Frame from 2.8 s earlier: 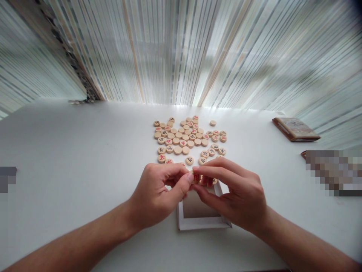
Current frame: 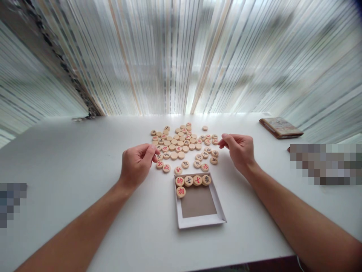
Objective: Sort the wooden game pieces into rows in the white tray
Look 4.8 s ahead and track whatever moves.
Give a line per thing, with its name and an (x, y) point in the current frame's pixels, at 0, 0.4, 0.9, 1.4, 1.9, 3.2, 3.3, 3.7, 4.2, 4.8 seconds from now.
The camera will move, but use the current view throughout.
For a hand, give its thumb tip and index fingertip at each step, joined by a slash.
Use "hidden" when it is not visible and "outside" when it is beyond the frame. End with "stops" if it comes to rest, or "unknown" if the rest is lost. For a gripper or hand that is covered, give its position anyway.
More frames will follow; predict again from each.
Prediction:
left hand: (154, 146)/(159, 155) (154, 147)/(159, 156) (158, 149)/(162, 157) (158, 149)/(161, 157) (158, 149)/(162, 157) (149, 143)/(150, 147) (148, 143)/(150, 147) (150, 144)/(152, 149) (152, 145)/(152, 150) (153, 145)/(153, 151)
right hand: (222, 135)/(218, 145) (219, 136)/(216, 147) (217, 138)/(214, 149) (216, 138)/(214, 149) (215, 139)/(213, 149) (230, 129)/(225, 132) (230, 129)/(225, 132) (221, 135)/(219, 132) (217, 137)/(215, 134) (216, 140)/(209, 138)

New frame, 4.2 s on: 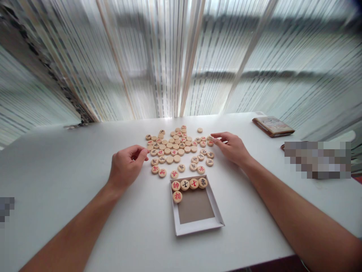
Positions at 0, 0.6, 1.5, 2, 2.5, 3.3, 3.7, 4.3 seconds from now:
round wooden piece with black horse character: (162, 159) (162, 159) (162, 159) (163, 160) (157, 156) (185, 172) stops
left hand: (146, 150)/(148, 156) (148, 150)/(148, 157) (152, 155)/(153, 157) (164, 162)/(167, 157) (162, 157)/(159, 156) (190, 173)/(184, 174) stops
right hand: (212, 139)/(210, 136) (211, 141)/(205, 140) (217, 141)/(213, 136) (215, 141)/(213, 137) (208, 143)/(205, 141) (184, 173)/(183, 175) (182, 180)/(183, 174) (185, 177)/(184, 175)

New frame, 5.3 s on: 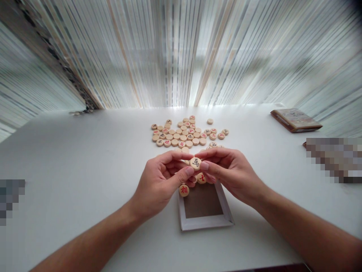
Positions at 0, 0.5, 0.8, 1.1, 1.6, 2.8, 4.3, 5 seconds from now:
round wooden piece with black horse character: (196, 163) (198, 166) (197, 169) (197, 167) (202, 169) (199, 170) (196, 164) (195, 163)
left hand: (202, 170)/(195, 160) (203, 179)/(198, 164) (202, 180)/(205, 169) (204, 180)/(198, 164) (209, 180)/(203, 170) (205, 177)/(199, 168) (200, 176)/(195, 161) (195, 167)/(193, 157)
right hand: (198, 166)/(195, 159) (195, 185)/(196, 163) (194, 180)/(197, 169) (199, 166)/(193, 161) (195, 185)/(197, 166) (194, 186)/(194, 166) (195, 176)/(195, 158) (196, 170)/(194, 155)

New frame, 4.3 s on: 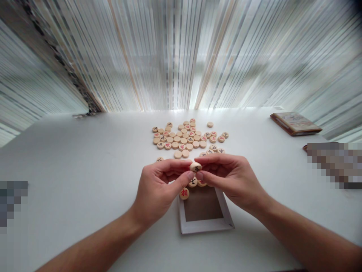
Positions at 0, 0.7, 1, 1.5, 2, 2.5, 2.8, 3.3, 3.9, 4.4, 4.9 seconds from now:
round wooden piece with black horse character: (196, 167) (195, 166) (195, 165) (196, 166) (196, 171) (196, 172) (196, 171) (196, 172) (199, 173) stops
left hand: (200, 179)/(195, 164) (196, 170)/(193, 160) (195, 169)/(193, 160) (199, 174)/(194, 163) (203, 176)/(200, 167) (204, 172)/(207, 169) (202, 173)/(206, 170) (202, 172)/(206, 167) (204, 173)/(207, 171) (210, 185)/(212, 172) (202, 176)/(204, 170)
right hand: (195, 179)/(195, 162) (196, 173)/(194, 159) (196, 174)/(192, 158) (194, 179)/(194, 161) (194, 179)/(189, 167) (194, 178)/(189, 166) (195, 174)/(189, 166) (195, 172)/(189, 165) (192, 189)/(191, 168) (194, 182)/(193, 173) (195, 178)/(190, 168)

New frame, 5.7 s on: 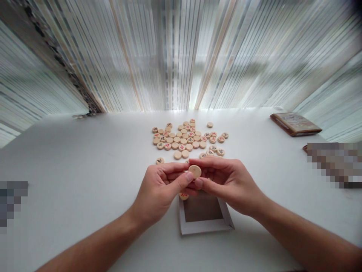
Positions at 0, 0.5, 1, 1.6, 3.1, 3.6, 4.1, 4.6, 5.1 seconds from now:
round wooden piece with black horse character: (195, 172) (195, 174) (196, 176) (210, 161) (193, 195) stops
round wooden piece with black character: (225, 135) (225, 135) (225, 135) (225, 135) (225, 135) (225, 135) (225, 135) (225, 135) (233, 138)
left hand: (203, 178)/(201, 167) (205, 176)/(210, 177) (199, 174)/(210, 174) (171, 154)/(178, 155) (181, 169)/(187, 171) (181, 168)/(187, 171) (174, 160)/(178, 163) (161, 149)/(165, 150) (166, 152)/(169, 153)
right hand: (195, 182)/(188, 163) (194, 181)/(189, 167) (195, 181)/(189, 169) (207, 168)/(202, 156) (197, 200)/(195, 202) (196, 199)/(197, 204) (205, 188)/(204, 193) (233, 129)/(225, 123) (230, 140)/(224, 137)

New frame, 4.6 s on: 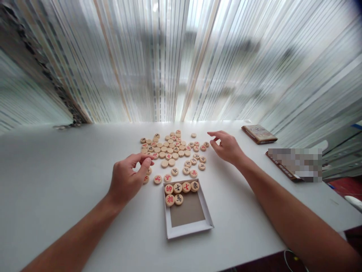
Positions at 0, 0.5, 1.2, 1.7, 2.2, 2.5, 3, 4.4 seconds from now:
round wooden piece with black character: (206, 144) (212, 147) (184, 153) (174, 178) (176, 177) (177, 179) (176, 178) (179, 181)
left hand: (149, 158)/(153, 160) (153, 161)/(156, 162) (160, 164)/(163, 165) (181, 183)/(183, 175) (181, 183)/(183, 174) (179, 183)/(183, 177) (181, 180)/(183, 174) (183, 190)/(188, 178)
right hand: (212, 139)/(206, 134) (211, 149)/(206, 146) (184, 155)/(184, 150) (177, 179)/(176, 173) (178, 184)/(179, 175) (176, 189)/(181, 177) (178, 181)/(181, 178) (178, 189)/(181, 181)

